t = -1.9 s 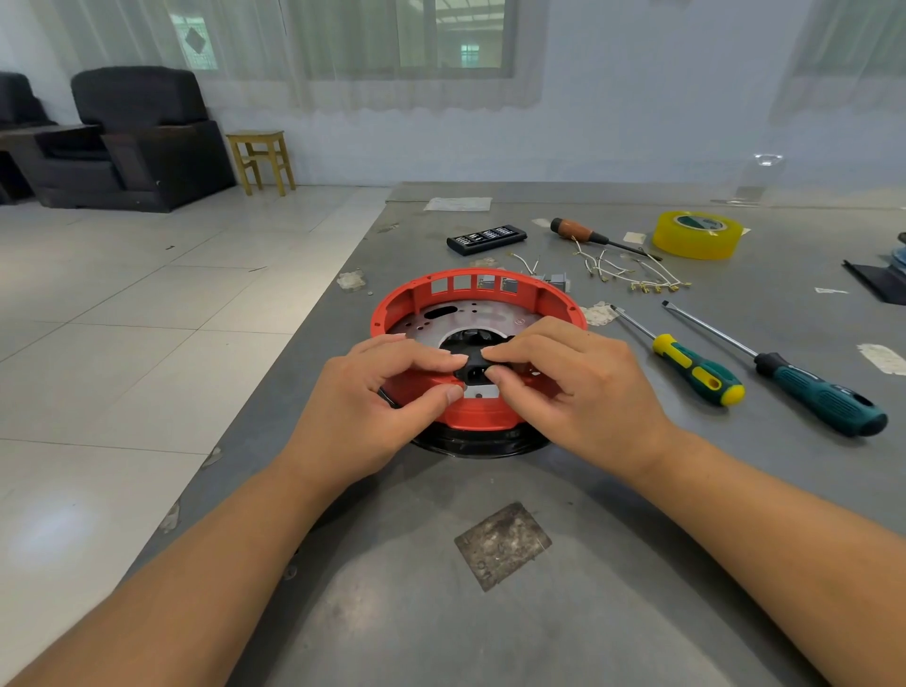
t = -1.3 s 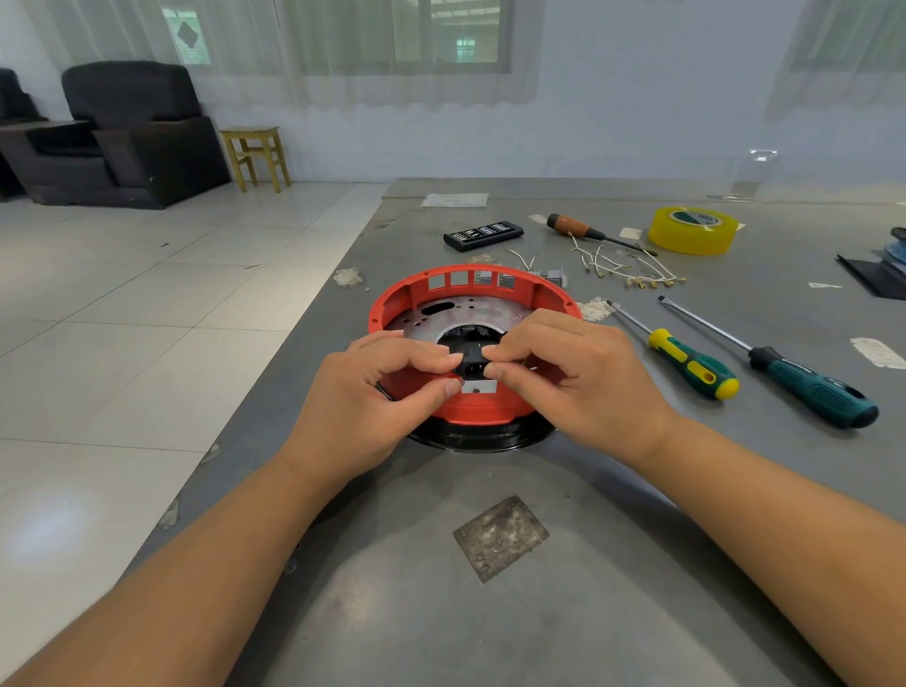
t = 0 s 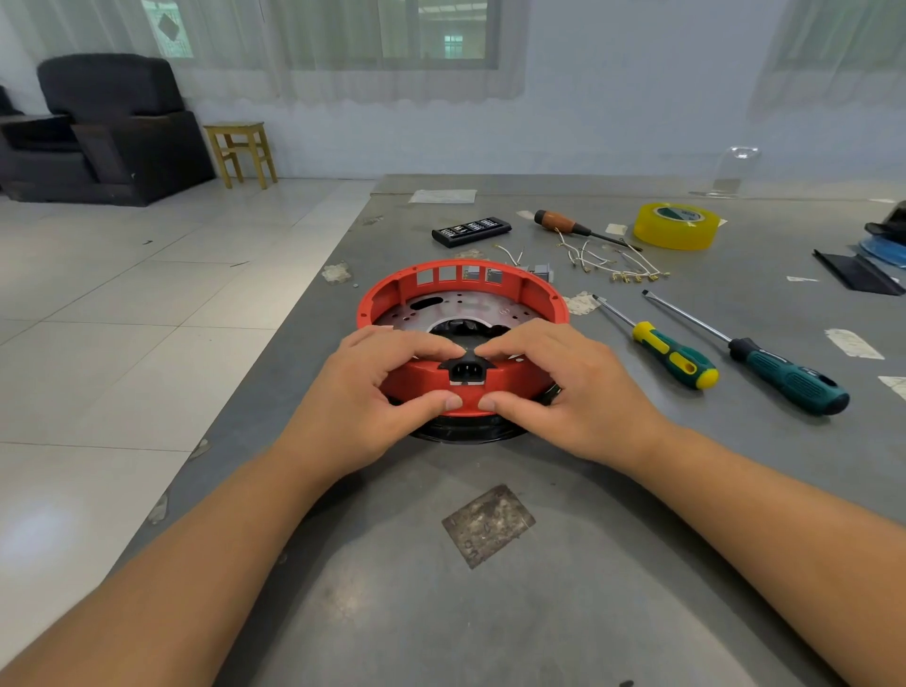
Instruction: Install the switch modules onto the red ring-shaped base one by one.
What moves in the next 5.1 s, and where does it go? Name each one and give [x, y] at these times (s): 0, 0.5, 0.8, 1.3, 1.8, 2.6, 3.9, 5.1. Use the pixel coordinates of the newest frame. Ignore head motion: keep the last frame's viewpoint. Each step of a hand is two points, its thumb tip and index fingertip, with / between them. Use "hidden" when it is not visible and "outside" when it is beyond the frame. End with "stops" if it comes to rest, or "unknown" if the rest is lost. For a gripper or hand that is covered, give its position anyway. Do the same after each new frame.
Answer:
red ring-shaped base: [463, 344] [465, 345] [464, 346] [465, 344] [466, 346] [462, 349] [446, 363] [392, 312]
black power socket: [467, 368] [468, 373] [467, 379] [468, 378] [467, 376] [421, 384] [362, 294] [339, 258]
left hand: [457, 398]/[460, 351] [453, 427]/[454, 359] [453, 417]/[451, 377] [458, 416]/[460, 365] [461, 416]/[459, 364] [456, 386]/[426, 375] [382, 341]/[382, 390] [437, 346]/[434, 341]
right hand: [484, 399]/[485, 348] [484, 416]/[481, 354] [483, 412]/[476, 358] [481, 412]/[478, 358] [480, 420]/[476, 350] [515, 388]/[528, 358] [546, 372]/[513, 324] [538, 293]/[543, 253]

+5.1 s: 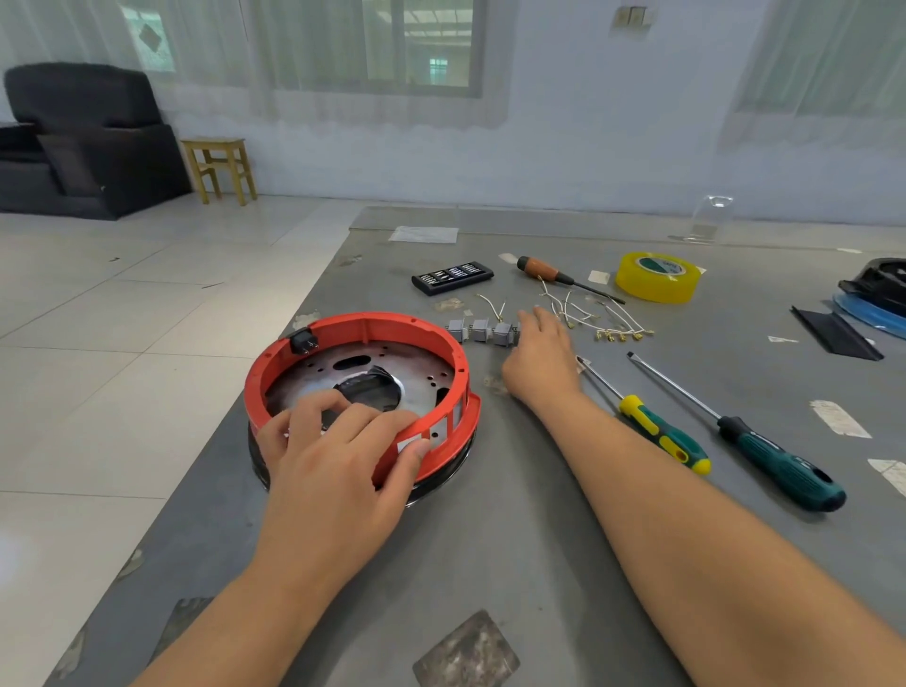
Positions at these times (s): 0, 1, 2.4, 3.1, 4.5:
red ring-shaped base: [362, 399] [381, 419] [384, 429] [382, 434] [385, 437]
black power socket: [303, 341] [328, 354] [328, 367] stops
gray switch module: [517, 334] [503, 440] [454, 498] [438, 497] [431, 499]
left hand: [411, 441]/[409, 429] [418, 469]/[421, 434] [447, 511]/[415, 438] [434, 502]/[415, 445] [423, 495]/[416, 459]
right hand: [521, 354]/[526, 311] [486, 439]/[492, 404] [466, 479]/[458, 454] [451, 484]/[443, 465] [450, 472]/[440, 433]

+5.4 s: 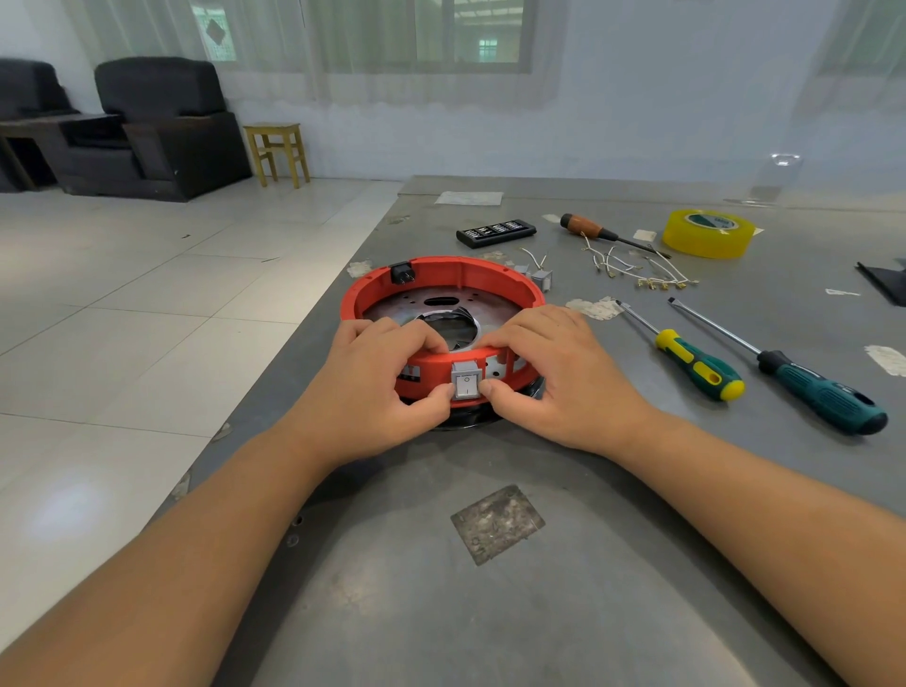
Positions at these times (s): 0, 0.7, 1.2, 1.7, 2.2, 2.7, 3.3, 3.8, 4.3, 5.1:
red ring-shaped base: [444, 334] [448, 335] [444, 335] [418, 319] [418, 319] [419, 325] stops
black power socket: [402, 272] [408, 271] [405, 270] [388, 257] [387, 257] [389, 260] [395, 260] stops
gray switch module: [466, 382] [465, 378] [457, 375] [422, 363] stops
gray switch module: [541, 279] [541, 279] [541, 279] [541, 279] [535, 278] [544, 309] [486, 365] [478, 362] [465, 360] [459, 360]
left hand: [451, 386]/[447, 358] [452, 383]/[452, 336] [444, 378]/[446, 342] [435, 352]/[442, 342] [435, 349]/[440, 346] [440, 359]/[445, 332] [477, 369]/[481, 339] [475, 373]/[462, 362] [465, 375]/[444, 328] [457, 360]/[445, 336]
right hand: [485, 378]/[481, 345] [483, 375]/[484, 333] [497, 356]/[509, 301] [539, 317]/[545, 295] [533, 286]/[552, 277] [541, 319]/[547, 299] [488, 374]/[493, 339] [492, 369]/[486, 346] [482, 373]/[479, 352] [472, 362]/[468, 344]

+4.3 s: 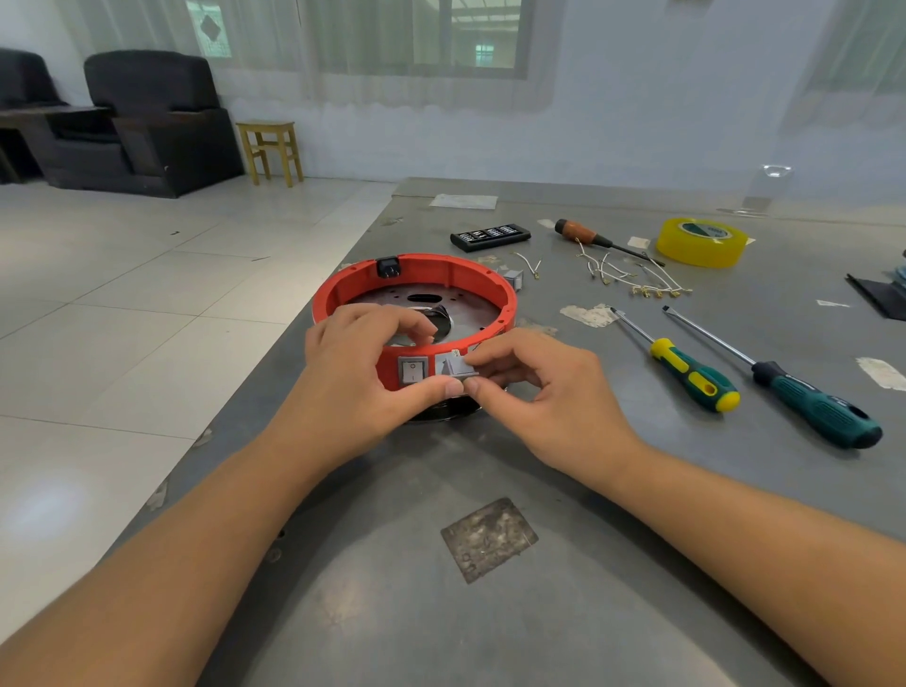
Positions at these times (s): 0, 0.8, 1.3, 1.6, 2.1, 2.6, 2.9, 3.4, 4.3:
red ring-shaped base: [415, 330] [415, 333] [416, 333] [421, 334] [423, 335] [393, 331] [388, 324] [388, 319] [414, 336]
black power socket: [388, 266] [388, 268] [387, 267] [397, 268] [400, 268] [379, 262] [371, 254] [371, 252] [407, 264]
gray switch module: [459, 368] [452, 368] [450, 372] [448, 373] [447, 371] [434, 361] [434, 356] [433, 359] [448, 377]
gray switch module: [512, 279] [512, 279] [512, 279] [512, 279] [512, 279] [512, 279] [512, 279] [507, 279] [488, 364]
left hand: [458, 383]/[437, 334] [450, 368]/[438, 342] [446, 359]/[439, 337] [451, 359]/[444, 347] [445, 362]/[449, 336] [432, 351]/[429, 347] [431, 345]/[427, 350] [428, 351]/[422, 357] [441, 366]/[445, 346]
right hand: [476, 381]/[473, 360] [466, 369]/[461, 351] [463, 362]/[455, 327] [458, 364]/[453, 342] [468, 362]/[465, 326] [489, 345]/[488, 309] [515, 326]/[521, 309] [503, 284]/[511, 269] [477, 387]/[494, 343]

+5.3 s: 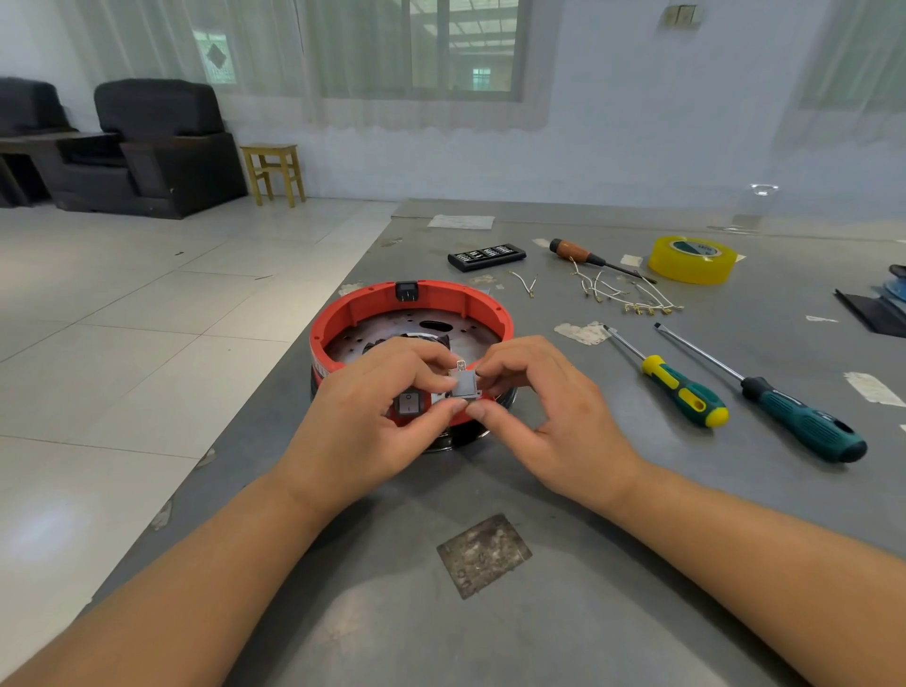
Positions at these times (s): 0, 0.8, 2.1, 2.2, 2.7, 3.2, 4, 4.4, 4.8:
gray switch module: [463, 382] [461, 389] [462, 391] [463, 392] [461, 395] [463, 407] [465, 404] [460, 401] [466, 385]
left hand: [451, 401]/[437, 387] [461, 407]/[449, 373] [457, 406]/[460, 376] [462, 412]/[461, 376] [455, 409]/[461, 370] [465, 431]/[470, 376] [467, 424]/[456, 379] [466, 423]/[455, 377] [467, 411]/[461, 362]
right hand: [475, 402]/[481, 372] [477, 399]/[483, 391] [484, 397]/[492, 380] [483, 397]/[481, 367] [471, 404]/[486, 402] [472, 402]/[482, 411] [474, 398]/[474, 382] [470, 403]/[473, 379] [478, 384]/[495, 387]

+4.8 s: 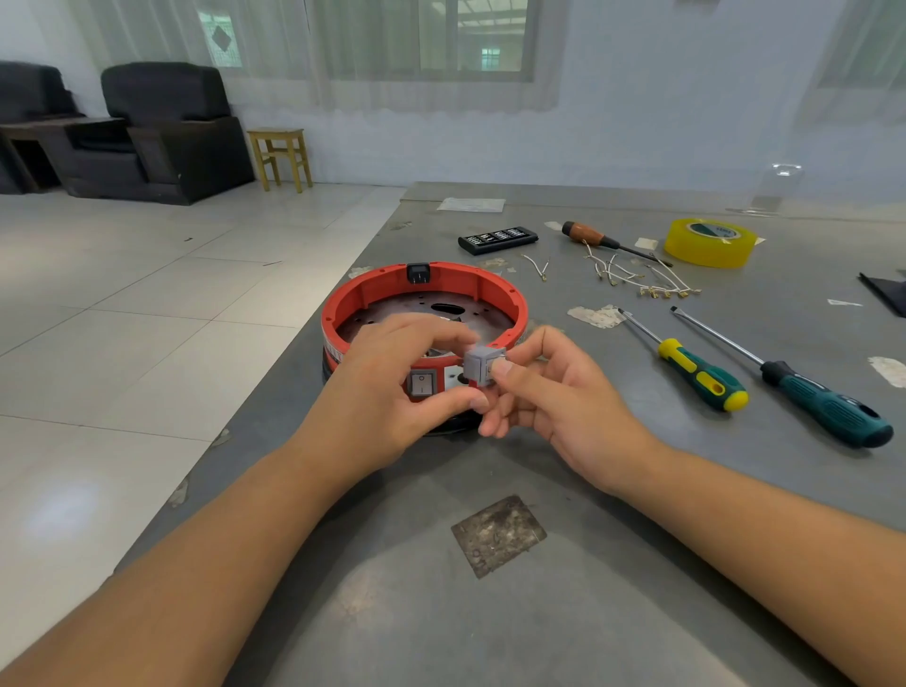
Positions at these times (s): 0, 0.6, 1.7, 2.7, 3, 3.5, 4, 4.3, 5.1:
red ring-shaped base: [425, 341] [425, 341] [422, 343] [426, 344] [426, 343] [427, 343] [421, 334] [404, 323] [404, 326]
black power socket: [419, 272] [419, 272] [416, 273] [419, 274] [421, 274] [422, 273] [414, 265] [397, 256] [395, 260]
gray switch module: [422, 382] [422, 382] [389, 380] [393, 381] [396, 379] [400, 381] hidden hidden hidden
gray switch module: [483, 364] [460, 404] [461, 382] [460, 383] [458, 382] [457, 379] [457, 374] [446, 364] [437, 367]
gray switch module: hidden hidden hidden hidden hidden hidden hidden [494, 276] [523, 292]
left hand: [482, 391]/[476, 342] [456, 371]/[462, 359] [463, 391]/[450, 361] [460, 388]/[441, 369] [456, 379]/[443, 362] [456, 371]/[458, 345] [451, 355]/[462, 349] [437, 350]/[445, 355] [445, 357]/[454, 348]
right hand: [493, 365]/[510, 368] [474, 401]/[468, 369] [476, 383]/[467, 366] [475, 374]/[468, 349] [472, 372]/[471, 347] [471, 370]/[476, 346] [535, 324]/[529, 303] [520, 307]/[521, 288] [523, 303]/[515, 281]

